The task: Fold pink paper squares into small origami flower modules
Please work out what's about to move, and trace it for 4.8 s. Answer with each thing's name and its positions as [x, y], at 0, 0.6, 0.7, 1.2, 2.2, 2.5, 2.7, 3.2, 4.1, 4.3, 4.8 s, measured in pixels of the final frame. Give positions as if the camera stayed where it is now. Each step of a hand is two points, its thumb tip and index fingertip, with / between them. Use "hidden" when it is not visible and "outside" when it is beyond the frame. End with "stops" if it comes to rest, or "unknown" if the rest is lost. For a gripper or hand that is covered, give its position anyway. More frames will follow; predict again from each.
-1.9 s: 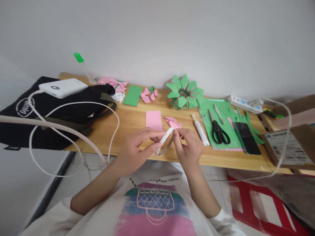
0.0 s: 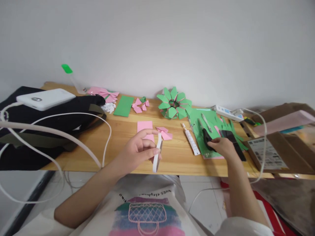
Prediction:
thin roll of white tape: [157, 153] [153, 153] [153, 154] [154, 158] [120, 132] [121, 133] [116, 131] [119, 133] stops
black-handled scissors: [207, 136] [205, 161] [198, 167] [200, 170] [207, 135] [208, 133] [217, 133] [207, 138] stops
small piece of white tape: hidden hidden hidden hidden hidden hidden hidden [156, 134] [164, 132] [169, 134] hidden
left hand: [161, 150]/[159, 135] [157, 154]/[158, 137] [156, 156]/[159, 138] [155, 159]/[164, 146] [129, 134]/[135, 128] [129, 133]/[130, 126] [134, 135]/[134, 128] [155, 136]/[155, 134] [157, 136]/[165, 128] [155, 135]/[161, 130] [160, 141]/[163, 138]
right hand: [207, 141]/[212, 143] [211, 190]/[189, 164] [200, 187]/[193, 171] [198, 185]/[201, 182] [207, 139]/[210, 142] [207, 139]/[210, 140] [217, 141]/[221, 141] [207, 140]/[207, 139] [166, 136]/[165, 138] [171, 135]/[171, 137] [170, 137]/[171, 128]

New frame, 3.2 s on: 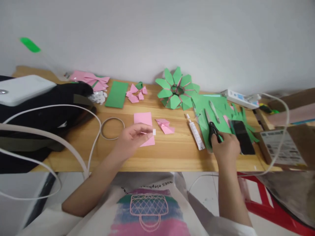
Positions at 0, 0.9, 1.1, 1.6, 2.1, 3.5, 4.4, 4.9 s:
small piece of white tape: [154, 132] [163, 130] [170, 130] hidden hidden hidden hidden hidden
left hand: [152, 135]/[152, 132] [154, 135]/[165, 127] [152, 132]/[160, 125] [159, 136]/[162, 132] [162, 140]/[162, 134] [160, 138]/[165, 134] stops
right hand: [213, 134]/[214, 132] [166, 134]/[164, 137] [172, 131]/[171, 134] [170, 131]/[172, 121] [172, 130]/[170, 120] [169, 129]/[168, 124] [167, 128]/[169, 130] [169, 130]/[167, 130]

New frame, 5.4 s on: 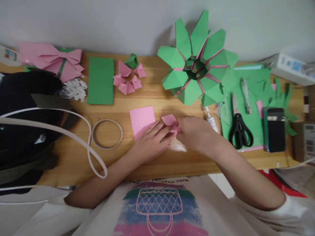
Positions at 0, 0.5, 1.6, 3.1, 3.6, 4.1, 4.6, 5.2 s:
folded pink paper module: [171, 123] [172, 124] [173, 124] [173, 158] hidden hidden hidden hidden
left hand: [168, 142]/[173, 134] [169, 142]/[173, 135] [167, 144]/[170, 137] [160, 163]/[176, 139] unknown
right hand: [180, 131]/[177, 131] [183, 130]/[183, 128] [174, 140]/[179, 126] [204, 167]/[201, 164] unknown

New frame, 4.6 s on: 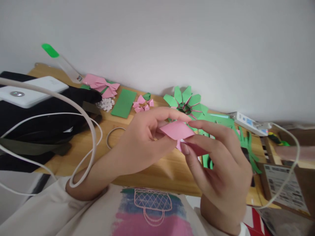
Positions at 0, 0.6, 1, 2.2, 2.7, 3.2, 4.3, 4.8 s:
folded pink paper module: [179, 133] [181, 134] [182, 134] [183, 135] [184, 138] [181, 136] [133, 144] [133, 136]
left hand: [180, 135]/[197, 126] [184, 137]/[199, 126] [177, 139]/[199, 125] [184, 136]/[199, 126] [182, 140]/[198, 123] [177, 138]/[194, 120] [126, 144]/[134, 135] [126, 137]/[131, 125]
right hand: [187, 146]/[184, 141] [187, 147]/[185, 144] [187, 146]/[185, 143] [188, 145]/[186, 147] [192, 146]/[191, 151] [189, 152]/[184, 159] [101, 99]/[103, 94] [91, 87]/[98, 95]

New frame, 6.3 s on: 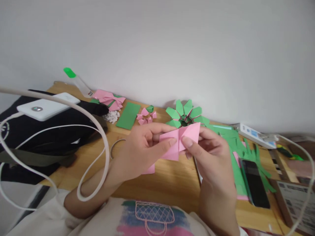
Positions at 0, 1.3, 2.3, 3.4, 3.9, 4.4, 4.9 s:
folded pink paper module: [179, 141] [180, 144] [184, 156] [183, 154] [181, 153] [179, 153] [175, 154]
left hand: [177, 139]/[185, 133] [176, 143]/[179, 139] [168, 146]/[187, 147] [181, 146]/[181, 152] [177, 142]/[177, 151] [179, 146]/[178, 153] [174, 144]/[175, 155]
right hand: [183, 138]/[183, 135] [186, 144]/[184, 147] [195, 149]/[191, 148] [193, 149]/[194, 149] [187, 145]/[187, 148] [183, 143]/[183, 148] [183, 148]/[181, 151]

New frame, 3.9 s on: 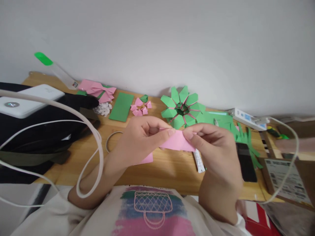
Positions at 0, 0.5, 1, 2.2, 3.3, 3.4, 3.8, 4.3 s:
folded pink paper module: [178, 141] [176, 141] [172, 143] [179, 143] [172, 137] [171, 138] [171, 144] [171, 137]
left hand: [174, 130]/[174, 139] [175, 133]/[175, 141] [170, 132]/[172, 143] [176, 141]/[176, 119] [176, 146]/[177, 115] [176, 147]/[179, 123] [174, 146]/[175, 153] [173, 142]/[175, 146]
right hand: [184, 132]/[184, 136] [180, 130]/[180, 135] [179, 135]/[178, 139] [181, 156]/[180, 150] [178, 143]/[180, 127] [179, 145]/[180, 127] [177, 149]/[178, 130] [181, 145]/[183, 130]

